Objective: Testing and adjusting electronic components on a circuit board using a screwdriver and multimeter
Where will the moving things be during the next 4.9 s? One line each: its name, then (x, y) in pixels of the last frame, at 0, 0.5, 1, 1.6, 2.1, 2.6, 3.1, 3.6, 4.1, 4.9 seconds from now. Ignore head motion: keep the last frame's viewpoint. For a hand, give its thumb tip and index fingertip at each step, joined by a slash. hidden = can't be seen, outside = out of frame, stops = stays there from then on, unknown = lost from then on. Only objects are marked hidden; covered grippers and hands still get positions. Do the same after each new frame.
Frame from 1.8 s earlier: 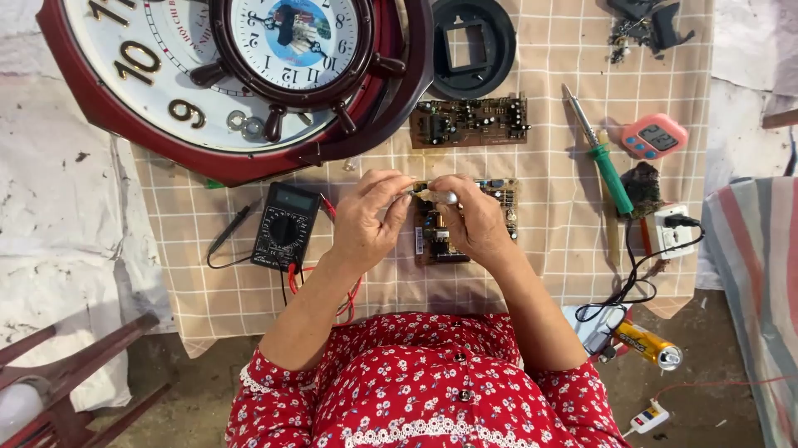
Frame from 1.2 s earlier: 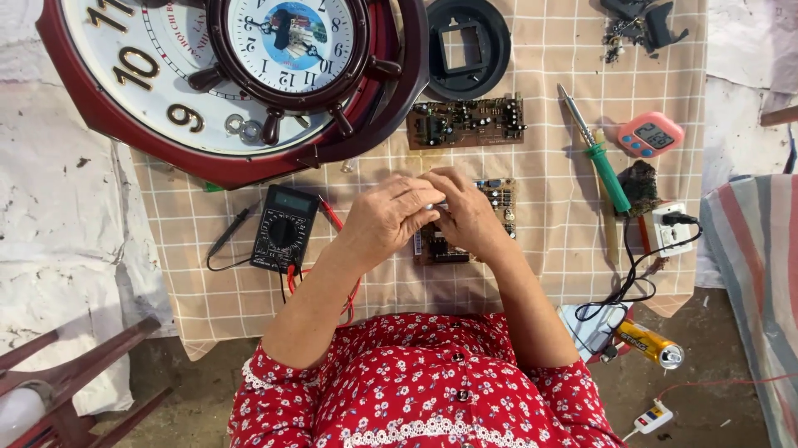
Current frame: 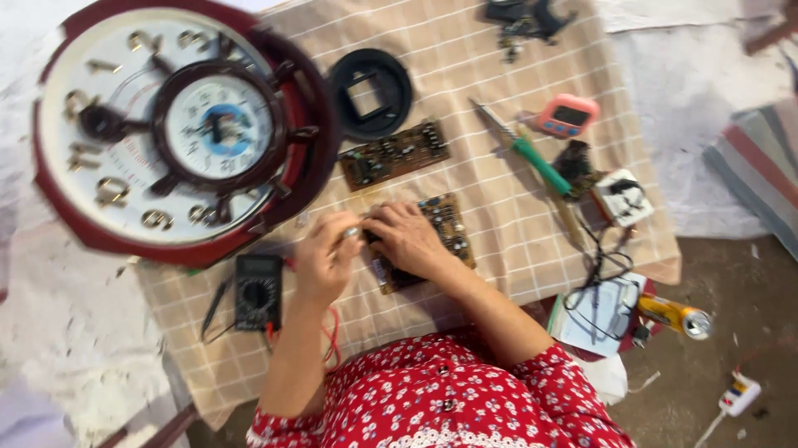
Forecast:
clear and yellow tester screwdriver: (357, 231) (358, 232) (343, 232) (337, 222) (340, 224) (344, 228) (345, 229) (344, 230) (334, 236) (339, 233)
left hand: (356, 234)/(357, 222) (356, 238)/(361, 226) (351, 226)/(342, 222) (335, 225)/(343, 205) (358, 223)/(345, 220) (358, 229)/(339, 228) (355, 230)/(338, 227) (352, 235)/(342, 228) (350, 237)/(345, 234) (352, 234)/(343, 226)
right hand: (371, 248)/(361, 224) (375, 248)/(367, 223) (377, 246)/(370, 223) (369, 248)/(361, 224) (461, 231)/(453, 215) (458, 259)/(455, 237) (456, 265)/(455, 238) (457, 264)/(455, 237) (458, 262)/(454, 236) (457, 262)/(458, 242)

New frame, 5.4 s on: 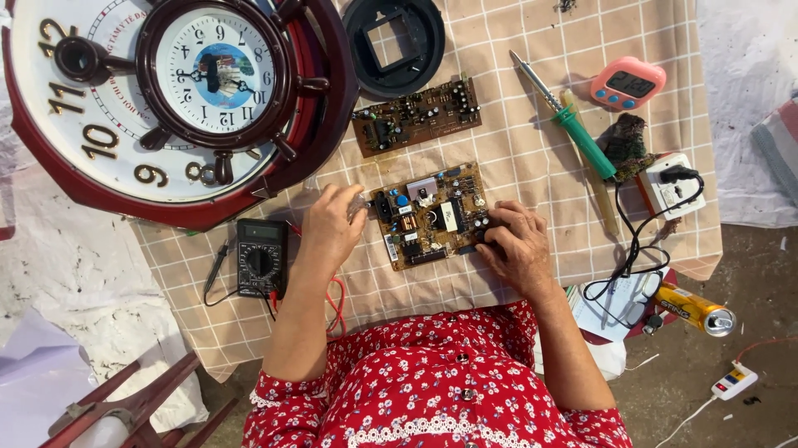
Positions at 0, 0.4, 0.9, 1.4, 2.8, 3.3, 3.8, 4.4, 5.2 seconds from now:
clear and yellow tester screwdriver: (358, 205) (360, 203) (365, 200) (368, 198) (417, 195) (413, 197) (430, 213) (419, 206) (423, 209)
left hand: (361, 216)/(361, 195) (366, 206)/(370, 200) (371, 202)/(366, 204) (371, 206)/(366, 202) (428, 200)/(428, 186) (424, 202)/(422, 191) (443, 218)/(442, 203) (417, 226)/(421, 208) (424, 230)/(430, 220)

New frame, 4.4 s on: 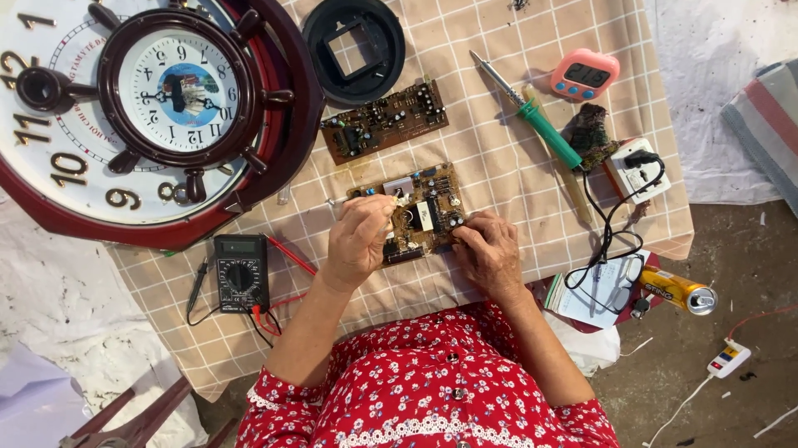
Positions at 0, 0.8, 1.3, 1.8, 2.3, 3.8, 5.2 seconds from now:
left hand: (391, 228)/(392, 210) (397, 231)/(402, 221) (403, 240)/(407, 229) (402, 244)/(405, 238) (395, 244)/(401, 238) (385, 227)/(392, 215) (389, 215)/(393, 204)

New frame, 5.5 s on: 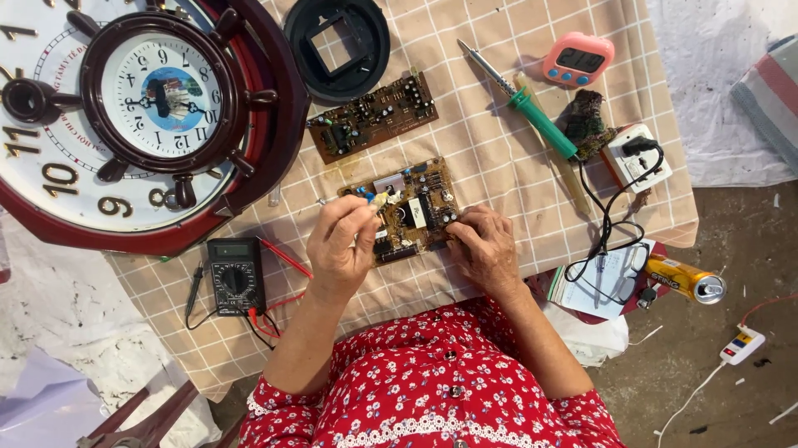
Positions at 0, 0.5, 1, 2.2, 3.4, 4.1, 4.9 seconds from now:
clear and yellow tester screwdriver: (375, 207) (390, 209) (440, 205) (477, 216) (475, 218) (473, 215) (477, 222)
left hand: (376, 219)/(373, 208) (380, 220)/(384, 207) (438, 211)/(453, 195) (478, 215)/(493, 203) (475, 208)/(487, 201) (480, 214)/(484, 200) (486, 220)/(488, 205)

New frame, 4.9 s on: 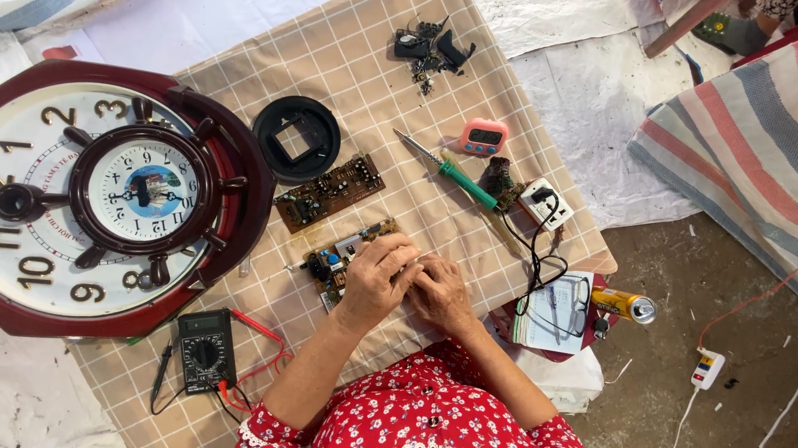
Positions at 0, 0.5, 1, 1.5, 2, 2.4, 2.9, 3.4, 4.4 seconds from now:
clear and yellow tester screwdriver: (415, 264) (416, 270) (417, 276) (418, 281) (437, 255) (434, 251) (430, 257) (442, 248) (429, 255)
left hand: (422, 261)/(421, 249) (420, 265)/(420, 254) (411, 275)/(410, 263) (406, 296)/(413, 276) (317, 328)/(318, 313) (327, 335)/(324, 320) (328, 339)/(324, 328) (332, 328)/(325, 313) (335, 315)/(329, 300)
right hand: (408, 288)/(410, 278) (407, 286)/(410, 279) (418, 284)/(417, 276) (401, 277)/(403, 263) (402, 253)/(410, 252) (411, 246)/(418, 245) (410, 251)/(416, 248) (428, 243)/(432, 230) (416, 254)/(416, 251)

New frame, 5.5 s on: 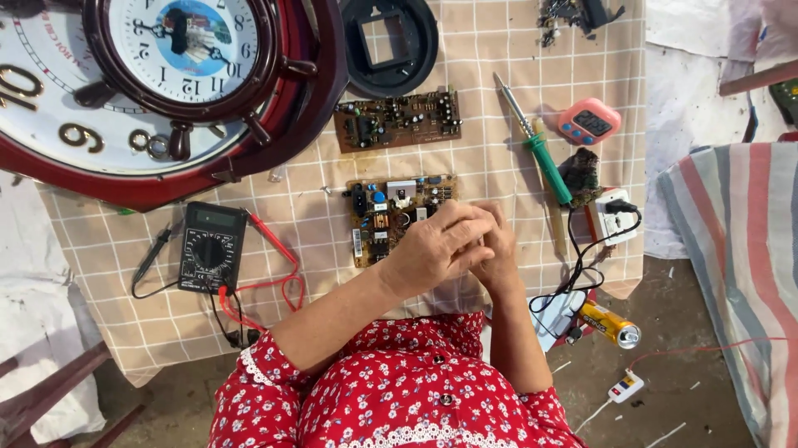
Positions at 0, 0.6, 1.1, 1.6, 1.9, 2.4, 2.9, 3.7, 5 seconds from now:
clear and yellow tester screwdriver: hidden (479, 233) (475, 235) (467, 233) (460, 228) (457, 232) (463, 238) (464, 233) (447, 212)
left hand: (495, 252)/(495, 226) (489, 236)/(497, 220) (490, 236)/(494, 227) (490, 240)/(495, 219) (445, 226)/(460, 207) (442, 234)/(457, 215) (472, 248)/(491, 217) (479, 242)/(466, 230) (455, 224)/(455, 208)
right hand: (459, 234)/(463, 213) (470, 226)/(461, 216) (460, 229)/(458, 225) (452, 227)/(458, 219) (461, 226)/(451, 210) (459, 228)/(451, 217) (459, 225)/(453, 217) (476, 224)/(472, 208) (496, 255)/(489, 250)

